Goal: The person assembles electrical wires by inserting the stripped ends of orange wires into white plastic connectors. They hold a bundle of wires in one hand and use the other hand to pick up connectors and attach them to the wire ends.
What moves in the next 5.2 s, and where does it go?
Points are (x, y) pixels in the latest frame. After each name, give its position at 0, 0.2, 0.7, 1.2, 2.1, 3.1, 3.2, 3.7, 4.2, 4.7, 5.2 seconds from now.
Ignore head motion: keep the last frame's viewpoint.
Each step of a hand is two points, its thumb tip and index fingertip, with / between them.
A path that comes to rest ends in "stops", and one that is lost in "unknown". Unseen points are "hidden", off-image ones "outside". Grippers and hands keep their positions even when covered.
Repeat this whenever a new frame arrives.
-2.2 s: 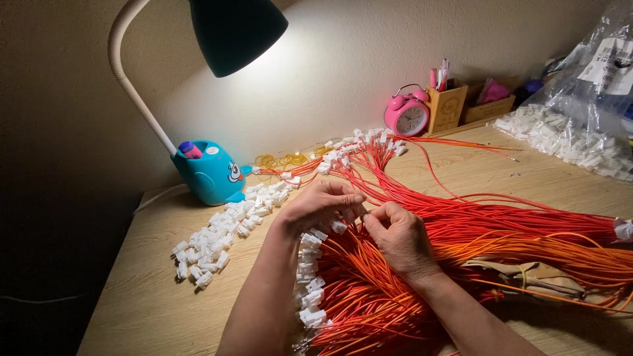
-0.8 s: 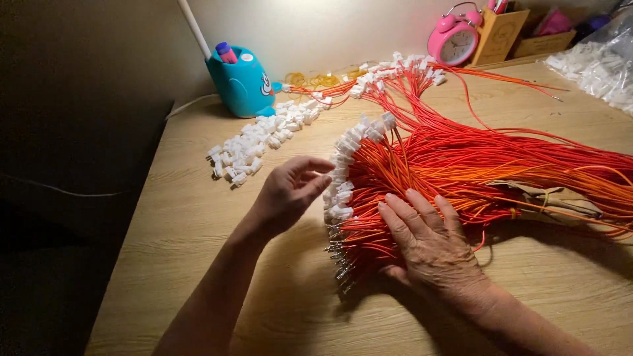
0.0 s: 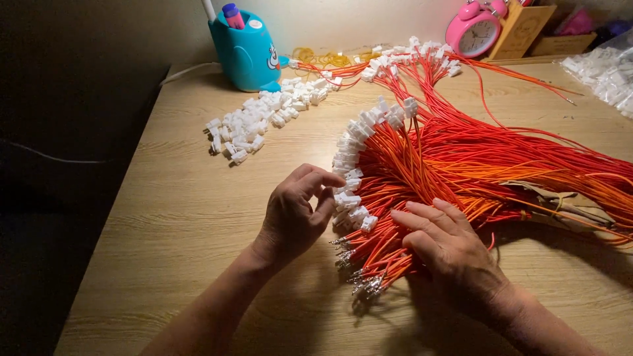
bundle of orange wires with metal tips: (405, 242) (403, 243) (413, 260) (437, 271) (493, 274) (524, 252) (524, 250) (553, 212) (554, 164) (519, 155) (484, 140)
bundle of orange wires with white connectors: (388, 163) (388, 163) (388, 163) (388, 163) (388, 163) (391, 179) (390, 177) (403, 176) (403, 173) (395, 178) (395, 178)
left hand: (327, 196)/(341, 187) (350, 232)/(332, 229) (368, 311)/(377, 279) (421, 333)/(415, 299) (407, 282)/(370, 255) (415, 152)/(405, 155) (417, 154)/(409, 157) (414, 168)/(414, 170) (416, 192)/(427, 166) (487, 139)/(493, 88) (541, 138)/(501, 113)
right hand: (411, 255)/(409, 249) (411, 246)/(392, 224) (415, 267)/(400, 257) (410, 282)/(406, 274) (465, 279)/(459, 266) (524, 285)/(496, 267) (530, 287)/(502, 258) (515, 213)/(527, 218) (531, 163)/(530, 152) (492, 147)/(479, 147) (460, 141)/(457, 137)

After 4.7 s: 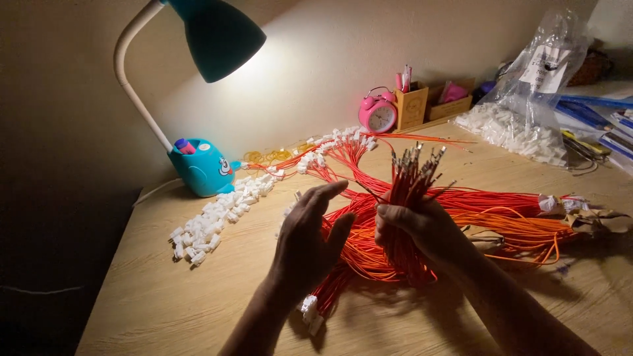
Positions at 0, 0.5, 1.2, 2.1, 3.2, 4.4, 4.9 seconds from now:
bundle of orange wires with metal tips: (408, 213) (380, 206) (357, 207) (335, 209) (364, 185) stops
left hand: (354, 216)/(348, 180) (401, 203)/(380, 186) (325, 163)/(333, 176) (303, 166)/(323, 180) (332, 168)/(335, 173) (306, 150)/(302, 143) (304, 155)/(305, 147)
right hand: (372, 216)/(368, 216) (349, 216)/(350, 212) (464, 267)/(461, 226) (366, 240)/(366, 184) (339, 178)/(351, 186) (345, 177)/(354, 184) (348, 182)/(352, 195)

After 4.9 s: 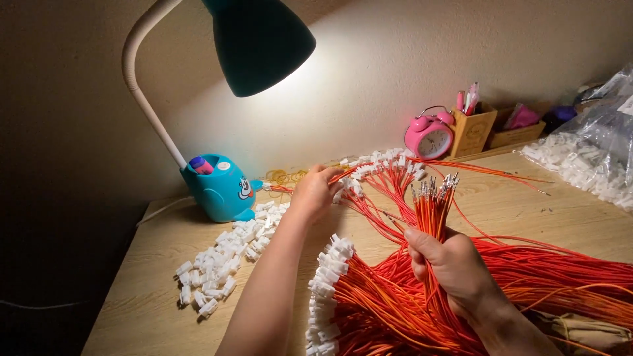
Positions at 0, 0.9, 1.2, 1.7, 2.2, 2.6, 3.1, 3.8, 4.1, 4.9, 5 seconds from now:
white plastic connector: hidden hidden hidden hidden (337, 181) (355, 203) (380, 225) (374, 214) (377, 221) (383, 231) (383, 231)
left hand: (343, 182)/(343, 171) (334, 201)/(331, 194) (336, 195)/(330, 195) (342, 187)/(334, 181) (343, 188)/(335, 179) (354, 208)/(360, 192) (381, 215)/(383, 213) (370, 211)/(370, 202) (370, 217)/(371, 204) (381, 228)/(379, 218) (381, 229)/(380, 216)
right hand: (407, 231)/(415, 251) (407, 230)/(413, 246) (406, 231)/(413, 247) (405, 232)/(412, 246) (405, 231)/(407, 243) (396, 240)/(394, 248) (402, 245)/(383, 236) (393, 233)/(393, 229) (396, 238)/(395, 234) (387, 242)/(388, 243) (387, 240)/(390, 244)

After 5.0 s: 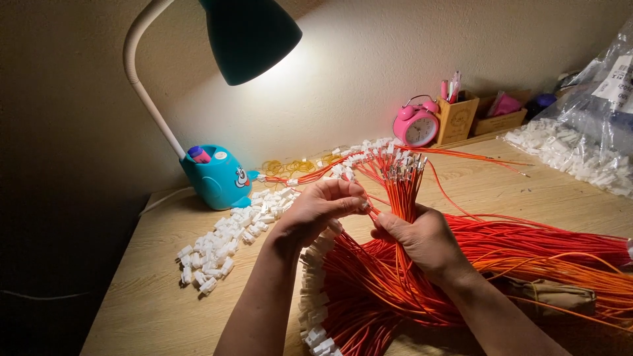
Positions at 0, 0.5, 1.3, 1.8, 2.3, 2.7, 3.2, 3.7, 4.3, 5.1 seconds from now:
white plastic connector: hidden hidden hidden hidden hidden hidden (333, 177) (358, 189) stops
left hand: (362, 203)/(362, 193) (368, 208)/(366, 198) (364, 185)/(364, 175) (363, 185)/(362, 192) (330, 183)/(327, 175) (326, 187)/(325, 183) (329, 170)/(332, 170) (352, 180)/(362, 180) stops
right hand: (369, 214)/(372, 218) (370, 213)/(377, 218) (369, 218)/(381, 228) (380, 211)/(389, 224) (387, 210)/(392, 230) (386, 210)/(390, 229) (383, 213)/(377, 205) (387, 213)/(376, 212) (377, 213)/(376, 212) (383, 216)/(380, 212)

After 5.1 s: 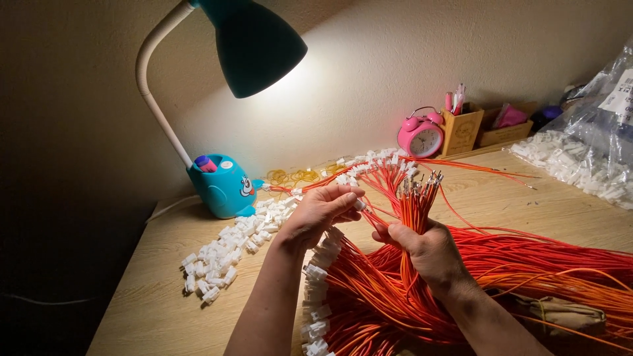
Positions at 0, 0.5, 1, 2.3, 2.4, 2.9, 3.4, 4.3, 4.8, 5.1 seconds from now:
left hand: (356, 194)/(363, 190) (357, 198)/(367, 196) (362, 210)/(367, 213) (369, 198)/(372, 203) (367, 200)/(372, 205) (363, 203)/(364, 209) (334, 188)/(337, 179) (349, 187)/(338, 183) (349, 195)/(350, 180) (348, 199)/(356, 188)
right hand: (385, 229)/(382, 225) (392, 228)/(380, 232) (388, 227)/(378, 232) (389, 227)/(390, 247) (391, 226)/(391, 247) (392, 224)/(391, 242) (389, 226)/(390, 253) (390, 226)/(391, 253) (390, 228)/(385, 209) (388, 227)/(374, 224)

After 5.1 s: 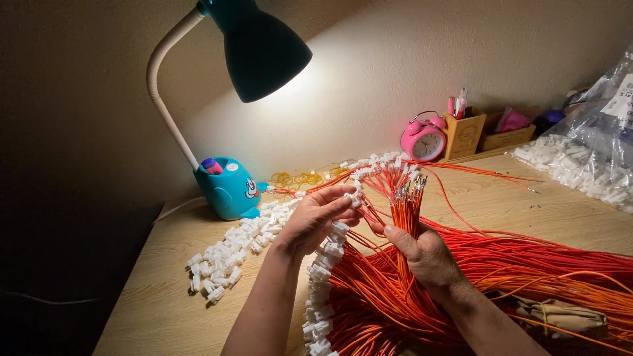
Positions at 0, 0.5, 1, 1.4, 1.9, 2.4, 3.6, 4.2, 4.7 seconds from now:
white plastic connector: (353, 199) (355, 203) (358, 205) (360, 208) (348, 218) hidden hidden hidden hidden
left hand: (348, 200)/(357, 189) (352, 201)/(356, 192) (356, 202)/(358, 193) (359, 206)/(361, 196) (349, 217)/(356, 208) (386, 204)/(386, 201) (363, 208)/(360, 214) (341, 190)/(343, 180) (344, 190)/(342, 186)
right hand: (387, 227)/(374, 224) (382, 228)/(376, 227) (381, 231)/(373, 231) (374, 230)/(373, 233) (382, 228)/(384, 235) (370, 232)/(380, 242) (385, 230)/(385, 249) (388, 230)/(388, 255) (388, 232)/(388, 254)

